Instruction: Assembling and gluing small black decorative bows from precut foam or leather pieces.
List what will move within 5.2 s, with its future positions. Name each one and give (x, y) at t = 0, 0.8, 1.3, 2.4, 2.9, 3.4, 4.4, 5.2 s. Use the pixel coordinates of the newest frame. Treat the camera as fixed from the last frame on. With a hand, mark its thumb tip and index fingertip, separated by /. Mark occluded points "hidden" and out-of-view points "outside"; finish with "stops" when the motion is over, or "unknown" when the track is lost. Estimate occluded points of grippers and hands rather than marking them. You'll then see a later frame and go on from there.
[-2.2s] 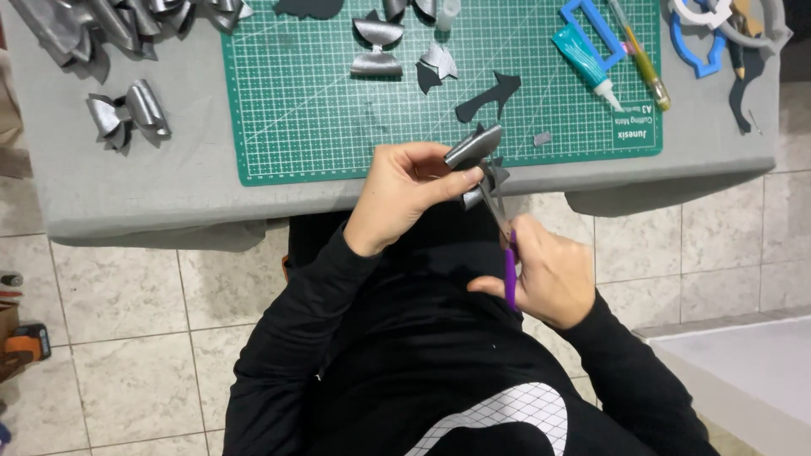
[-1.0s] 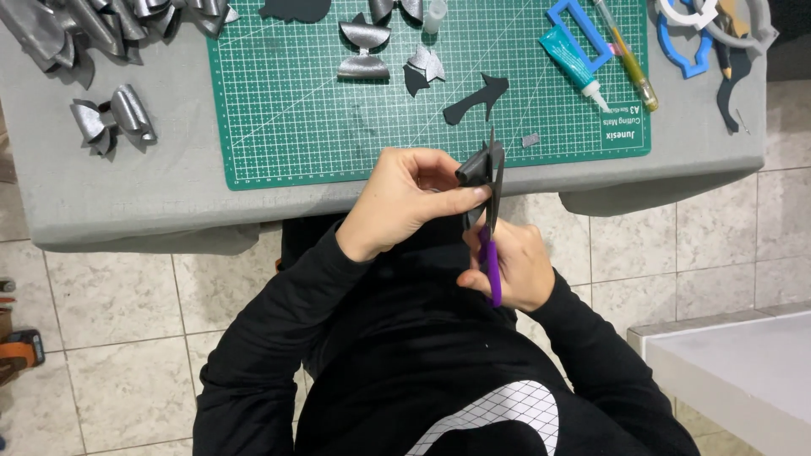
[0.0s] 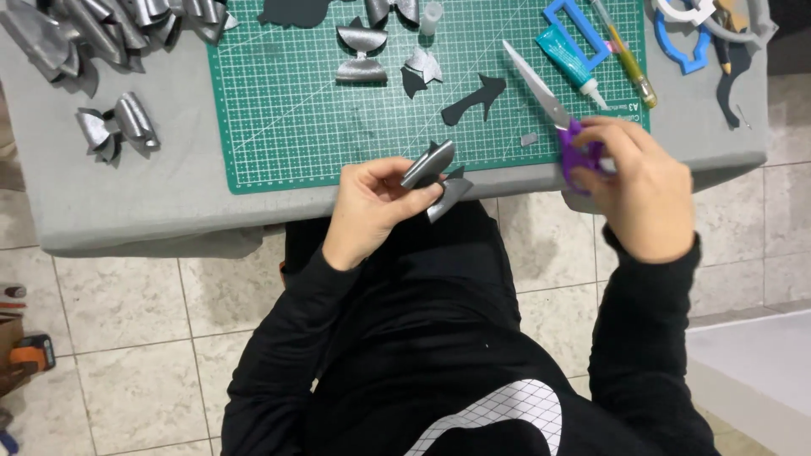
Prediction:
black and silver bow: (437, 179) (458, 195) (452, 195) (446, 212) (455, 221) (457, 231) (464, 231) (468, 232)
purple-handled scissors: (566, 127) (543, 123) stops
teal glue tube: (569, 63) (569, 63) (569, 63) (610, 89) (564, 163) (547, 166) (544, 170) (551, 167)
left hand: (434, 193)/(438, 172) (454, 213)/(456, 190) (452, 213)/(453, 187) (447, 200)/(432, 201) (454, 212)/(439, 212) (455, 215)/(442, 221) (457, 215)/(449, 222) (461, 212)/(452, 224)
right hand: (572, 172)/(584, 146) (471, 202)/(483, 187) (493, 173)/(505, 165) (641, 67)/(640, 42) (631, 133)/(600, 139) (604, 128)/(576, 142) (596, 130)/(573, 142) (604, 124)/(581, 142)

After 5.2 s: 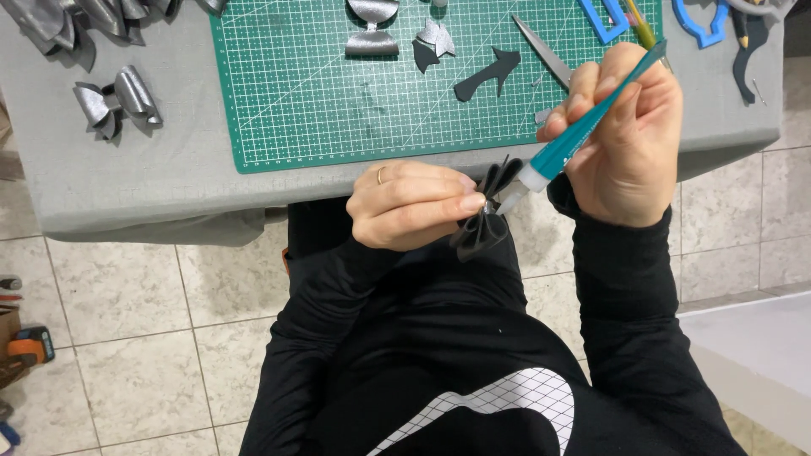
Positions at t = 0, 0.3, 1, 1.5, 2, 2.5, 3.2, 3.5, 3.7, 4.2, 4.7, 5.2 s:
black and silver bow: (489, 206) (489, 207) (465, 145) (476, 146) (477, 145) (476, 146) (472, 142) (472, 140) (473, 138) (415, 135) (419, 117) (423, 108)
teal glue tube: (573, 139) (573, 137) (628, 47) (596, 54) stops
small gray strip offcut: (541, 117) (541, 117) (541, 117) (541, 117) (541, 117) (541, 117) hidden hidden hidden hidden (539, 118) (505, 122)
left hand: (480, 187)/(473, 196) (481, 191)/(475, 198) (468, 158)/(461, 145) (475, 156)/(477, 139) (476, 159)/(477, 144) (472, 163)/(476, 141) (471, 160)/(470, 137) (470, 158)/(467, 142) (470, 154)/(469, 133) (421, 142)/(425, 119) (420, 125)/(424, 102) (425, 117)/(427, 96)
right hand: (632, 92)/(604, 113) (630, 88)/(605, 109) (656, 20)/(661, 14) (553, 88)/(558, 58) (490, 160)/(525, 137) (487, 160)/(524, 139) (483, 152)/(519, 131) (480, 152)/(522, 123) (479, 151)/(524, 123) (547, 126)/(571, 96) (541, 125)/(549, 104) (509, 131)/(515, 113)

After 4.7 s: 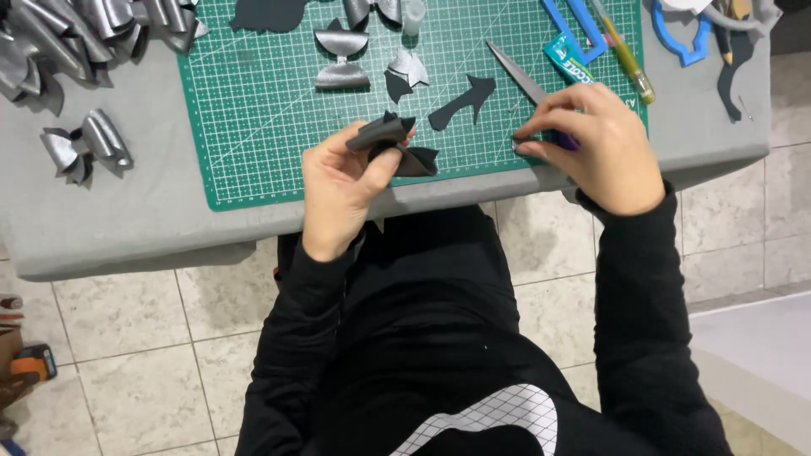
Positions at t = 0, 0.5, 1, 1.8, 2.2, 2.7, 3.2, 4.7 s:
small gray strip offcut: (520, 142) (482, 151) (414, 165) (411, 156) (411, 156) (418, 152) (418, 149) (409, 156)
left hand: (399, 152)/(402, 130) (405, 143)/(405, 123) (410, 150)/(403, 120) (415, 159)/(406, 129) (414, 155)/(406, 128) (416, 154)/(411, 128) (418, 154)/(411, 130) (411, 153)/(404, 126)
right hand: (525, 145)/(531, 125) (490, 155)/(494, 138) (429, 170)/(448, 158) (432, 156)/(479, 155) (430, 158)/(478, 163) (433, 155)/(485, 155) (431, 150)/(485, 157) (424, 156)/(469, 171)

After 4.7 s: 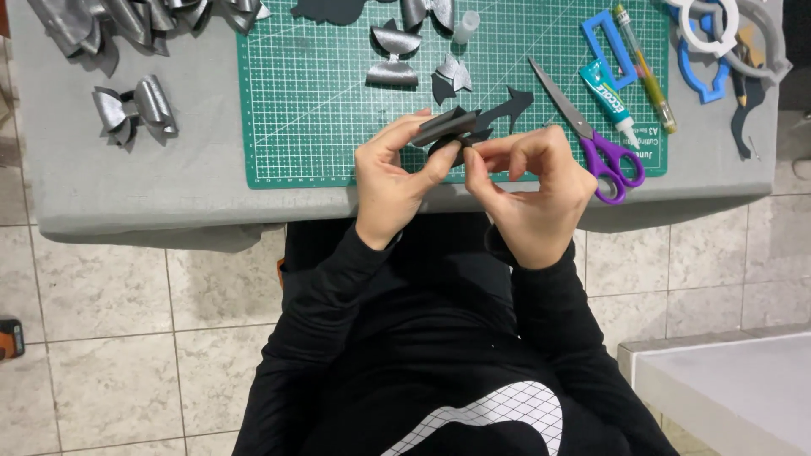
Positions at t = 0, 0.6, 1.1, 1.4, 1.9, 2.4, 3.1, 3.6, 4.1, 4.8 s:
black and silver bow: (454, 133) (448, 131) (404, 113) (407, 114) (407, 117) (427, 131) (437, 142) stops
long jagged black foam scrap: (504, 109) (504, 109) (504, 109) (504, 109) (509, 110) (521, 97) stops
left hand: (452, 148)/(448, 123) (451, 146)/(449, 124) (397, 119)/(402, 95) (403, 123)/(405, 98) (402, 125)/(405, 100) (428, 138)/(428, 111) (440, 150)/(443, 131) stops
right hand: (469, 150)/(515, 166) (473, 159)/(515, 169) (537, 153)/(535, 129) (510, 189)/(524, 138) (489, 165)/(500, 126) (506, 148)/(514, 140) (493, 140)/(502, 160) stops

